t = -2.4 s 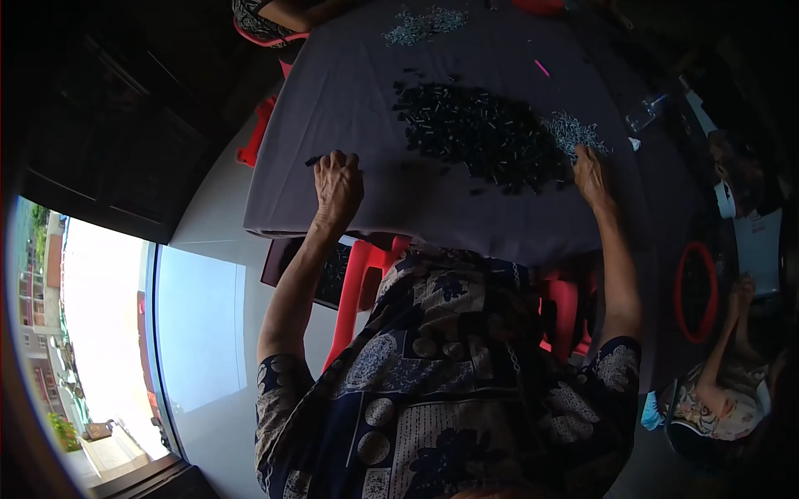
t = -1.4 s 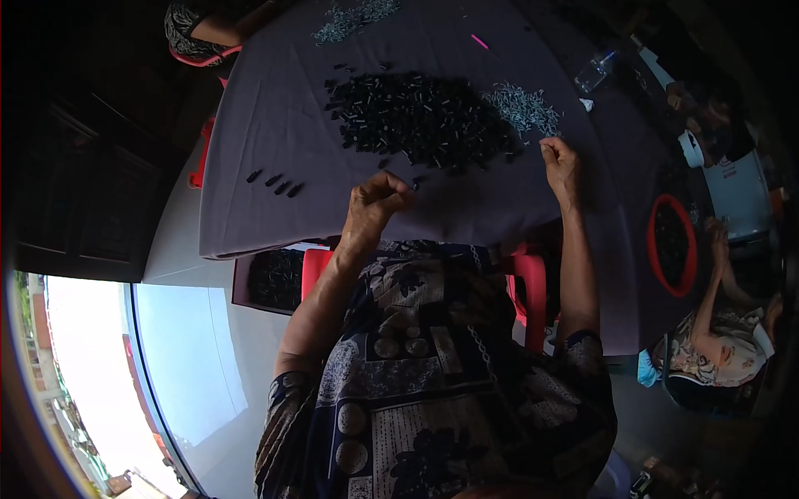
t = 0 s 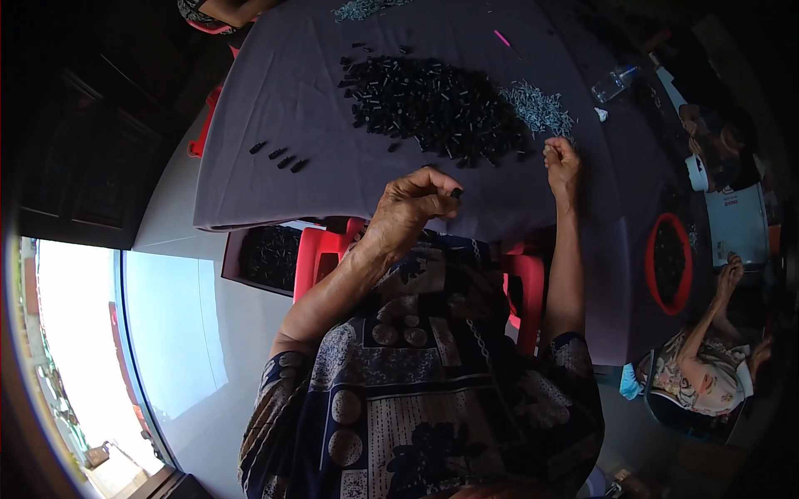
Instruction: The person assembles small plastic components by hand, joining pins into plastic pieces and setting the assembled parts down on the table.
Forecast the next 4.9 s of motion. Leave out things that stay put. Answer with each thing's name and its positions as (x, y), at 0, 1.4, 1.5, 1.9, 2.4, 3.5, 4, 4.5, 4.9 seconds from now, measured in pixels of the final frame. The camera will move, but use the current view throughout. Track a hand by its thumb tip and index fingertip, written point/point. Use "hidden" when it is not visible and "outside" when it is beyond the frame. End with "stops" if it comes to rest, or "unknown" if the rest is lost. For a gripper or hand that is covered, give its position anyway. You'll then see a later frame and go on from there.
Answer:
small black plastic housing: (456, 193) (439, 209) (427, 216) (407, 226) (392, 235) (381, 246) (322, 288) (283, 301) (292, 302)
small silver metal pin: hidden (448, 204) (432, 211) (411, 222) (402, 231) hidden hidden hidden hidden
left hand: (461, 215)/(465, 205) (448, 233)/(450, 223) (434, 240)/(438, 230) (416, 246)/(418, 241) (405, 255)/(403, 247) (394, 265)/(394, 256) (327, 305)/(328, 297) (286, 314)/(287, 308) (294, 314)/(296, 310)
right hand: (555, 153)/(553, 148) (470, 215)/(471, 208) (452, 226)/(454, 219) (429, 239)/(432, 231) (424, 246)/(426, 240) (405, 264)/(400, 252) (301, 187)/(296, 184) (272, 193)/(270, 192) (286, 191)/(282, 189)

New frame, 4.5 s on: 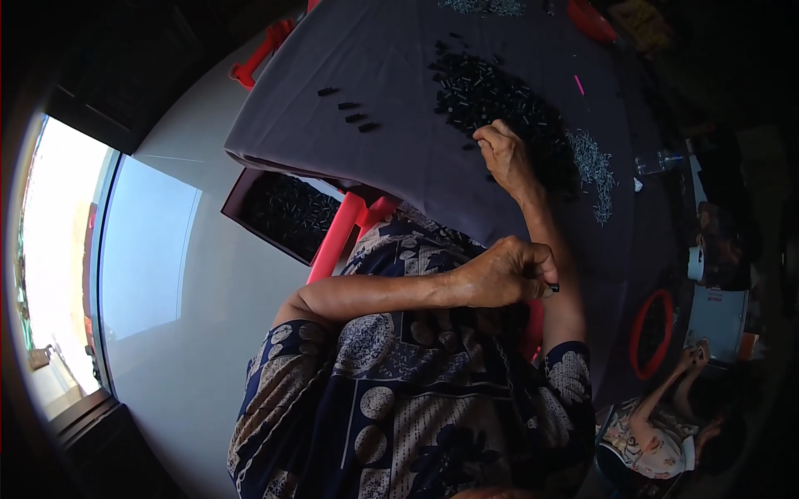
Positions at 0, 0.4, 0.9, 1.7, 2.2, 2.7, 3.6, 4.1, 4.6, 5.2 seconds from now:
small black plastic housing: (554, 287) (579, 295) (568, 289) (626, 239) (636, 236) (634, 247) (661, 249) (649, 279) hidden hidden
small black plastic cap: hidden hidden hidden (630, 188) (655, 222) (649, 247) (684, 253) hidden hidden hidden
left hand: (558, 303)/(558, 297) (576, 306)/(576, 301) (568, 302)/(568, 296) (627, 257)/(627, 252) (642, 258)/(641, 254) (642, 266)/(641, 257) (672, 273)/(671, 267) (656, 299)/(655, 296) (672, 291)/(669, 290) (600, 159)/(599, 148)
right hand: (495, 145)/(490, 142) (522, 154)/(516, 149) (517, 149)/(513, 145) (640, 196)/(639, 195) (664, 231)/(662, 223) (655, 258)/(661, 252) (689, 265)/(692, 256) (643, 301)/(665, 298) (665, 292)/(673, 296) (691, 232)/(690, 229)

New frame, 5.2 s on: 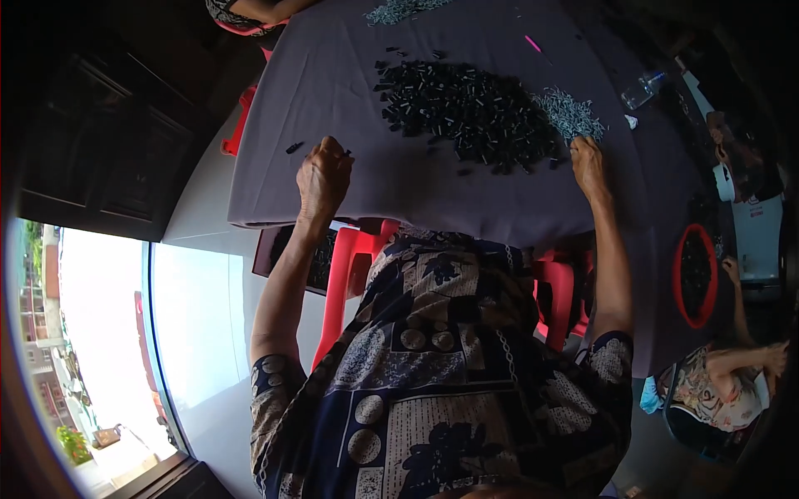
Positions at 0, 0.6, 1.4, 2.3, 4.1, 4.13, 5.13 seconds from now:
small silver metal pin: hidden (521, 181) (500, 215) (496, 211) hidden hidden hidden
small black plastic housing: hidden hidden hidden (485, 215) (296, 352) (290, 350) (287, 361)
left hand: (361, 169)/(349, 164) (429, 147)/(424, 144) (448, 180)/(443, 177) (494, 244)/(493, 229) (297, 365)/(299, 360) (291, 363)/(293, 358) (286, 371)/(290, 368)
right hand: (584, 157)/(582, 153) (536, 193)/(535, 187) (512, 226)/(516, 224) (521, 229)/(521, 221) (299, 203)/(298, 197) (295, 204)/(295, 197) (290, 203)/(288, 199)

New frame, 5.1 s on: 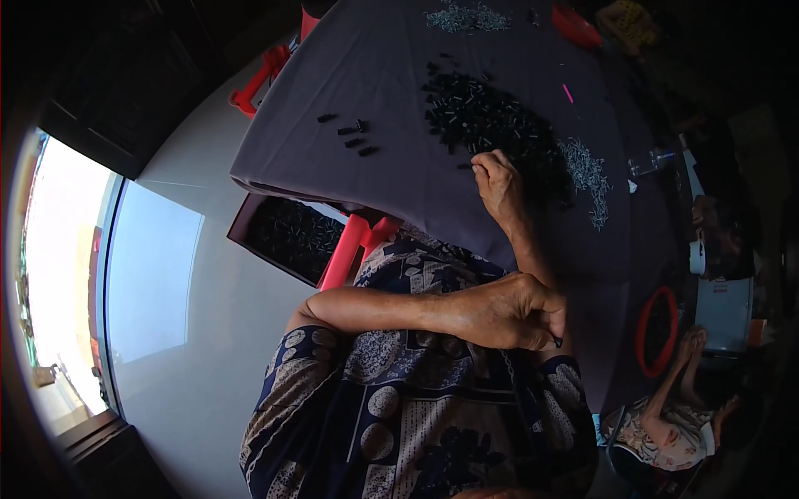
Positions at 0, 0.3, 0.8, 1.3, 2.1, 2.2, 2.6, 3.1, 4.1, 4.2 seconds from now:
small black plastic housing: (558, 342) (554, 344) (511, 361) (495, 354) (538, 342) (574, 344) (665, 323) (668, 307) (649, 316) (653, 314)
small black plastic cap: hidden hidden hidden hidden (465, 141) (501, 170) hidden hidden hidden hidden
left hand: (557, 354)/(561, 349) (560, 362)/(562, 356) (517, 380)/(518, 370) (495, 373)/(500, 361) (542, 355)/(543, 352) (576, 355)/(574, 352) (666, 335)/(664, 331) (669, 319)/(668, 315) (650, 330)/(650, 326) (653, 328)/(653, 324)
right hand: (488, 170)/(485, 165) (461, 158)/(468, 160) (432, 168)/(440, 169) (404, 120)/(407, 121) (481, 146)/(480, 145) (517, 179)/(517, 176) (586, 195)/(589, 191) (608, 149)/(606, 145) (590, 176)/(589, 172) (598, 178)/(596, 174)

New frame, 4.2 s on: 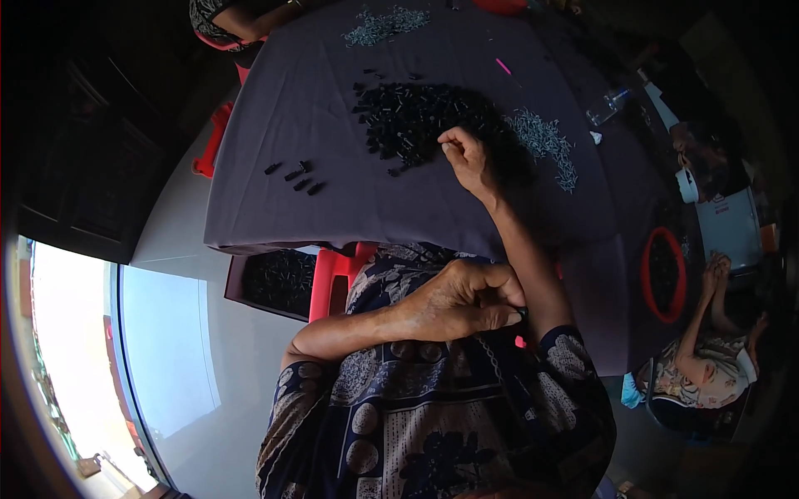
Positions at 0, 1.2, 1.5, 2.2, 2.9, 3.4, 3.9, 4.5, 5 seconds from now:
small black plastic housing: (522, 312) (531, 227) (536, 231) (417, 367) (441, 269) (510, 207) (483, 218) (508, 222) (503, 213)
small black plastic cap: (442, 145) (542, 219) (559, 223) hidden hidden hidden hidden hidden hidden
small black plastic cap: hidden hidden hidden hidden (425, 193) (535, 186) (509, 197) (518, 217) (513, 209)
left hand: (524, 331)/(526, 324) (540, 250)/(537, 241) (543, 258)/(540, 246) (418, 386)/(428, 375) (445, 291)/(450, 286) (516, 228)/(516, 224) (490, 241)/(493, 232) (513, 247)/(513, 237) (508, 235)/(508, 228)
right hand: (455, 152)/(451, 149) (557, 227)/(558, 219) (573, 233)/(576, 220) (378, 186)/(370, 182) (441, 197)/(436, 186) (554, 192)/(541, 179) (529, 201)/(516, 199) (534, 221)/(534, 216) (533, 216)/(529, 213)

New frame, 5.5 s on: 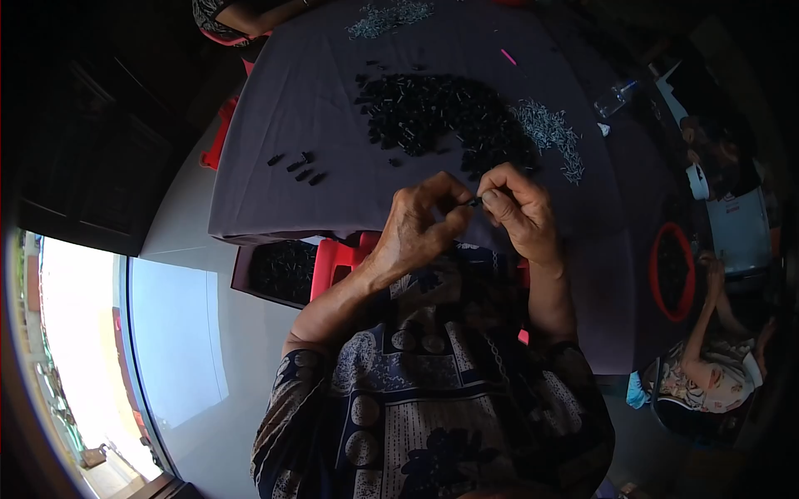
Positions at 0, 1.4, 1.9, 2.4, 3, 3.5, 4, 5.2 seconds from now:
small black plastic housing: (472, 203) (495, 198) (494, 200) (482, 226) hidden hidden hidden (311, 164)
small black plastic cap: (479, 200) (503, 189) (501, 192) hidden hidden hidden hidden hidden
left hand: (472, 225)/(473, 217) (504, 212)/(506, 205) (500, 217)/(503, 219) (488, 256)/(488, 254) (509, 268)/(509, 268) (576, 253)/(574, 256) (528, 228)/(526, 228) (412, 172)/(414, 166)
right hand: (495, 198)/(493, 206) (522, 194)/(521, 186) (541, 202)/(533, 180) (504, 244)/(505, 238) (491, 280)/(526, 258) (567, 260)/(582, 257) (569, 185)/(573, 182) (539, 164)/(542, 167)

